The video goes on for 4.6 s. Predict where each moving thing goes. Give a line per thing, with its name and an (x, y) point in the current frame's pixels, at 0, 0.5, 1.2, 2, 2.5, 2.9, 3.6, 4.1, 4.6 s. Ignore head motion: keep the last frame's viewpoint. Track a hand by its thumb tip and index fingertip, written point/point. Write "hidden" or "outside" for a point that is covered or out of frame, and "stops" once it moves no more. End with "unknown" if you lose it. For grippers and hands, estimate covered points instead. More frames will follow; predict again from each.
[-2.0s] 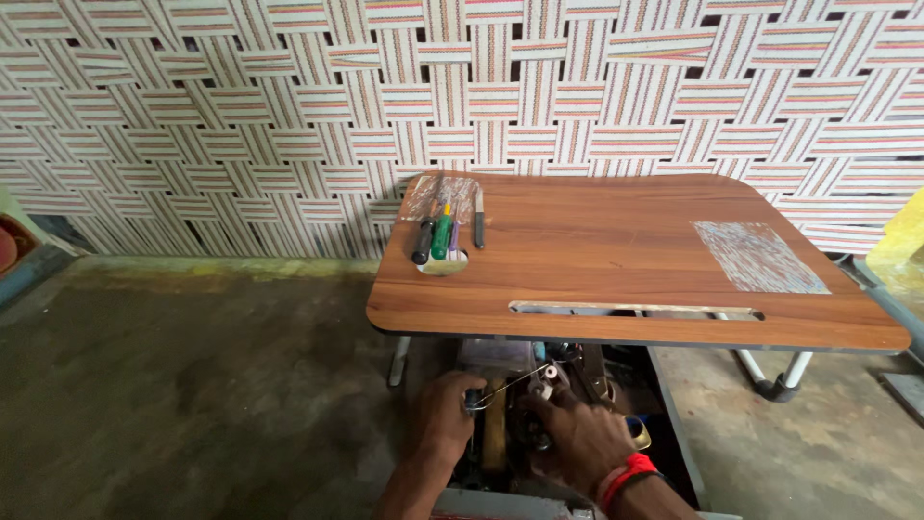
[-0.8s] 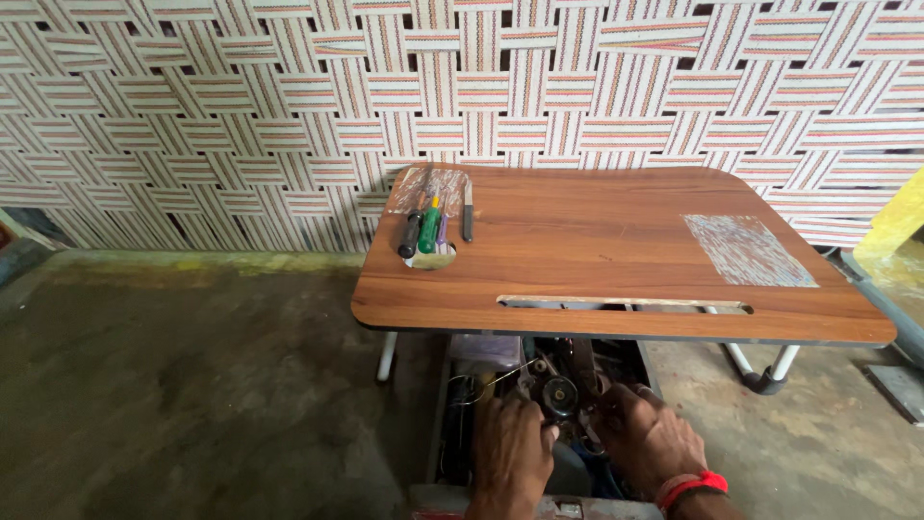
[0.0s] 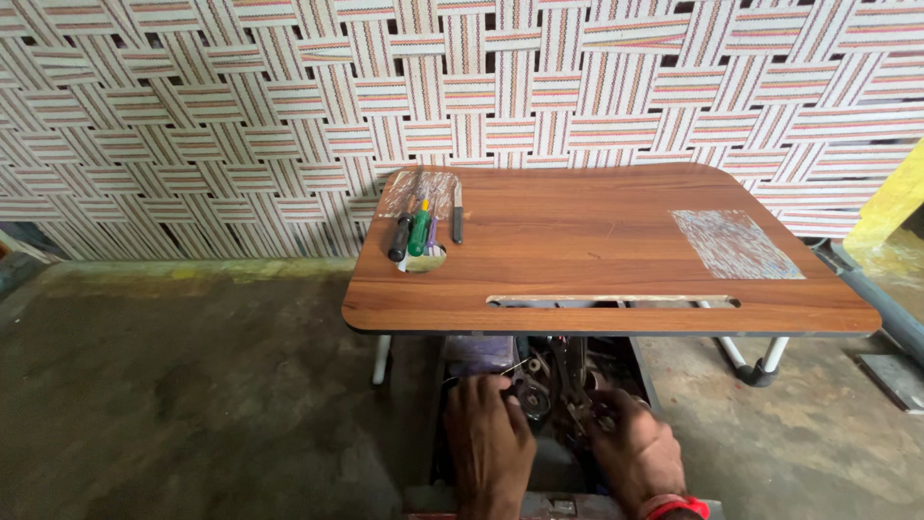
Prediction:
black and white patterned rag: hidden hidden hidden (545, 396) (542, 394) (547, 401) (511, 382) (495, 375) (472, 372)
left hand: (514, 398)/(507, 385) (532, 408)/(532, 389) (574, 475)/(561, 384) (543, 410)/(530, 391) (538, 413)/(527, 387) (538, 422)/(529, 389) (513, 397)/(484, 376) (482, 386)/(456, 378) (464, 381)/(450, 379)
right hand: (584, 420)/(595, 393) (542, 423)/(543, 390) (570, 414)/(577, 386) (569, 416)/(585, 378) (574, 422)/(590, 385) (582, 424)/(588, 387) (547, 408)/(553, 381) (573, 397)/(579, 390) (543, 405)/(573, 376)

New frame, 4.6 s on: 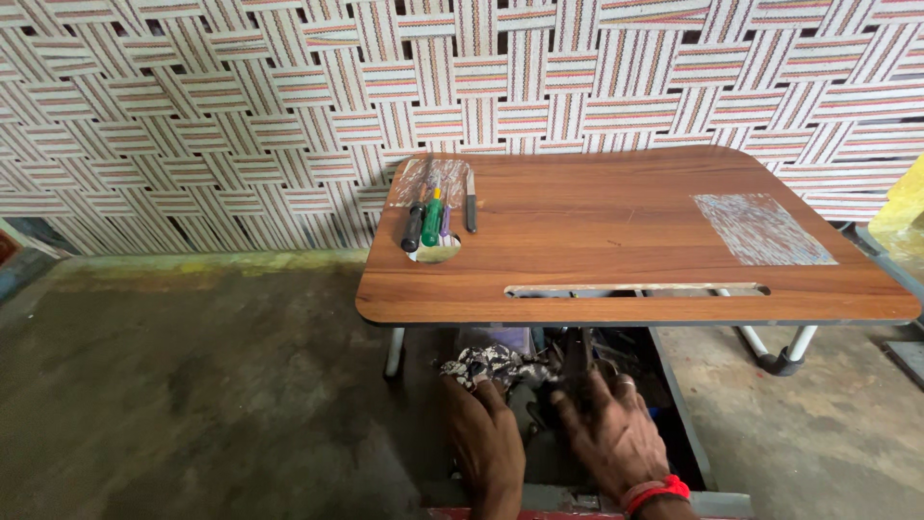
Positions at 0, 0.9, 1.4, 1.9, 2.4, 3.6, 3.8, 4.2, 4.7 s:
left hand: (483, 374)/(467, 372) (492, 382)/(475, 376) (516, 383)/(493, 383) (521, 387)/(494, 384) (520, 386)/(496, 381) (510, 387)/(488, 380) (511, 384)/(486, 375) (512, 385)/(479, 371) (502, 377)/(464, 366)
right hand: (564, 399)/(594, 369) (609, 393)/(617, 375) (579, 425)/(611, 378) (607, 379)/(640, 363) (586, 428)/(566, 402) (529, 424)/(525, 378) (538, 427)/(530, 381) (557, 379)/(565, 371) (545, 373)/(561, 367)

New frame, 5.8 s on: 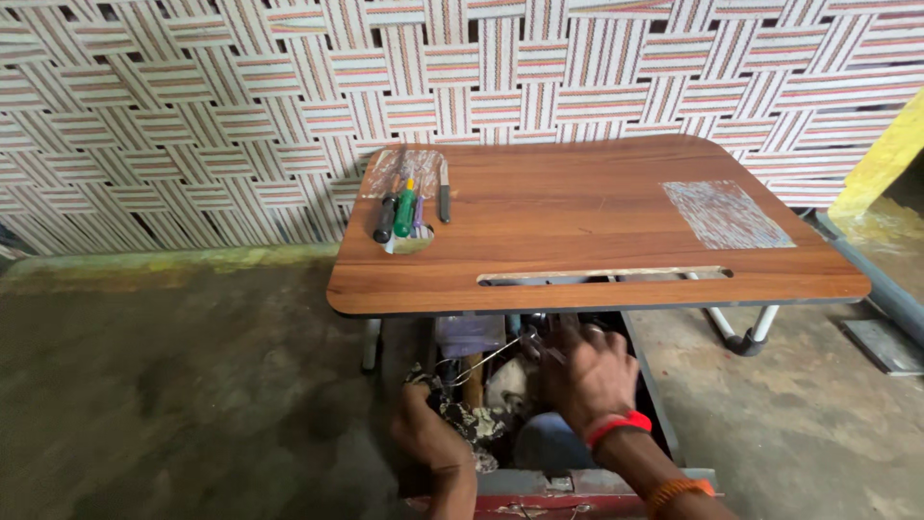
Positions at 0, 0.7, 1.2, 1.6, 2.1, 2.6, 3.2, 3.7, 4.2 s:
black and white patterned rag: (462, 415) (444, 403) (488, 372) (467, 379) (493, 380) (490, 376) (548, 400) (546, 440) (584, 429)
thin metal tweezers: (485, 360) (492, 355) (505, 361) (516, 366) (510, 392) (511, 400) (548, 370) (612, 322) (584, 312)
left hand: (415, 384)/(431, 385) (400, 375)/(418, 384) (504, 374)/(489, 374) (445, 357)/(464, 367) (502, 372)/(490, 373) (501, 372)/(490, 380) (534, 406)/(534, 384) (534, 403)/(527, 378) (568, 346)/(542, 336)
right hand: (547, 365)/(556, 333) (524, 381)/(517, 358) (518, 399)/(521, 388) (527, 393)/(533, 390) (516, 410)/(529, 407) (517, 415)/(528, 405) (576, 377)/(578, 368) (638, 282)/(630, 286) (584, 329)/(582, 322)

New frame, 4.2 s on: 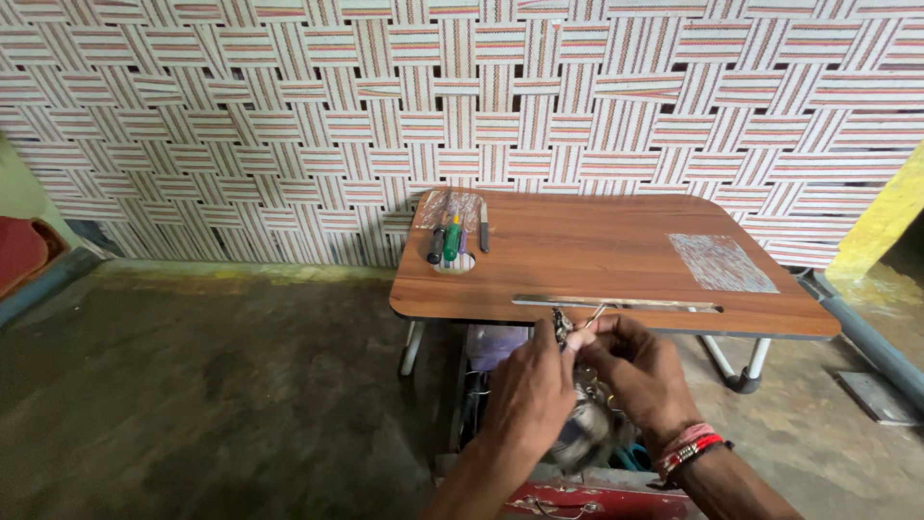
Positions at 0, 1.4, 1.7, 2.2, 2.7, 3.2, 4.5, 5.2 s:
black and white patterned rag: (583, 412) (566, 429) (552, 374) (551, 357) (563, 342) (572, 374) (572, 378) (553, 364)
thin metal tweezers: (586, 325) (617, 327) (577, 332) (559, 355) (562, 328) hidden (553, 331) (544, 324)
left hand: (574, 349)/(554, 343) (575, 372)/(561, 382) (534, 322)/(551, 349) (541, 301)/(555, 296) (540, 302)/(544, 308) (551, 329)/(546, 326) (561, 357)/(556, 351) (534, 316)/(535, 321)
right hand: (586, 339)/(585, 335) (615, 317)/(606, 323) (575, 340)/(567, 320) (567, 342)/(578, 326) (577, 326)/(576, 326) (575, 365)/(581, 364) (585, 374)/(582, 370) (560, 380)/(572, 385)

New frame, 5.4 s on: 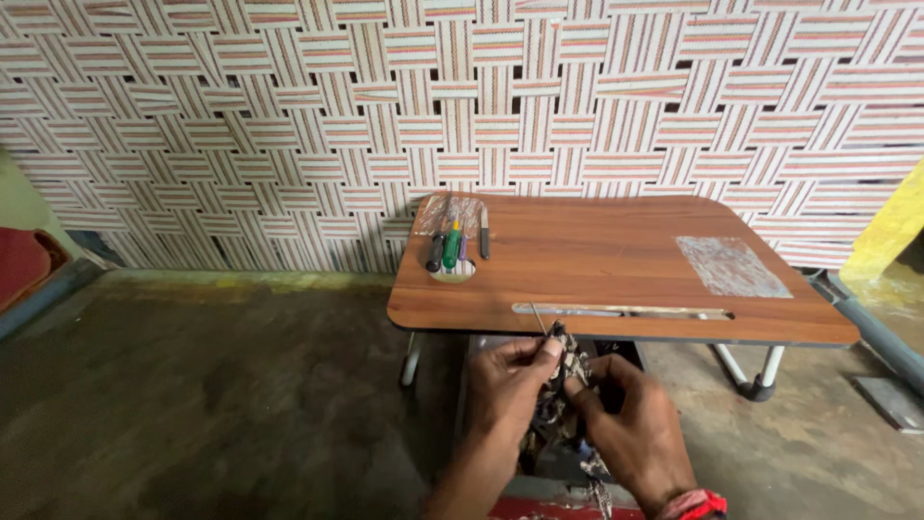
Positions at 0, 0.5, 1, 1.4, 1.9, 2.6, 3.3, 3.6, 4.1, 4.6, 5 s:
black and white patterned rag: (563, 393) (562, 389) (561, 388) (565, 389) (563, 404) (602, 352) (602, 343) (610, 342) (576, 338) (562, 355) (588, 333)
thin metal tweezers: (544, 331) (547, 330) (544, 328) (552, 340) (539, 342) (599, 349) (574, 327) (564, 318) (566, 349) (570, 314) (574, 341)
left hand: (555, 345)/(552, 346) (555, 340)/(559, 346) (548, 342)/(550, 351) (538, 307)/(531, 319) (519, 297)/(532, 306) (578, 351)/(575, 361) (579, 363)/(572, 379) (545, 342)/(552, 355) (561, 363)/(560, 390) (548, 357)/(552, 369) (559, 365)/(553, 375)
right hand: (567, 377)/(579, 385) (569, 376)/(579, 383) (569, 383)/(580, 388) (580, 381)/(597, 383) (571, 399)/(594, 401) (632, 331)/(613, 336) (634, 317)/(637, 326) (644, 319)/(634, 320) (612, 321)/(608, 318) (568, 352)/(557, 351) (610, 308)/(593, 318)

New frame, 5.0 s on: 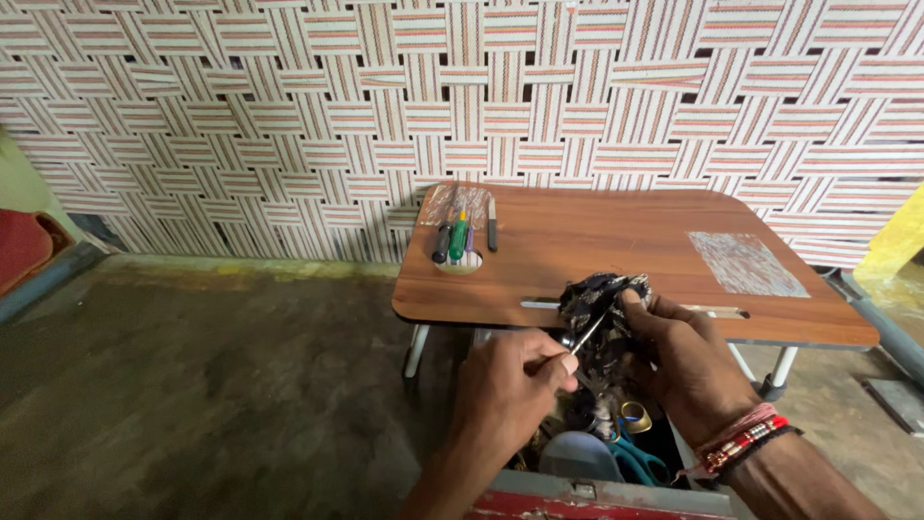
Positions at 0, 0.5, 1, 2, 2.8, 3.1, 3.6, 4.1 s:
black and white patterned rag: (603, 325) (579, 330) (555, 329) (565, 392) (551, 349) (571, 343) (544, 340) (562, 331)
thin metal tweezers: (589, 332) (573, 306) (559, 320) (531, 346) (560, 320) (563, 350) (552, 347) (551, 323)
left hand: (573, 357)/(566, 367) (568, 308)/(552, 300) (548, 259)/(544, 258) (541, 281)/(538, 286) (548, 356)/(548, 364) (549, 372)/(546, 386) (543, 365)/(552, 387) (531, 342)/(529, 349)
right hand: (627, 299)/(609, 309) (571, 334)/(569, 312) (547, 335)/(558, 322) (574, 367)/(576, 368) (564, 339)/(549, 340) (615, 298)/(604, 303) (571, 313)/(560, 326) (585, 292)/(572, 306)

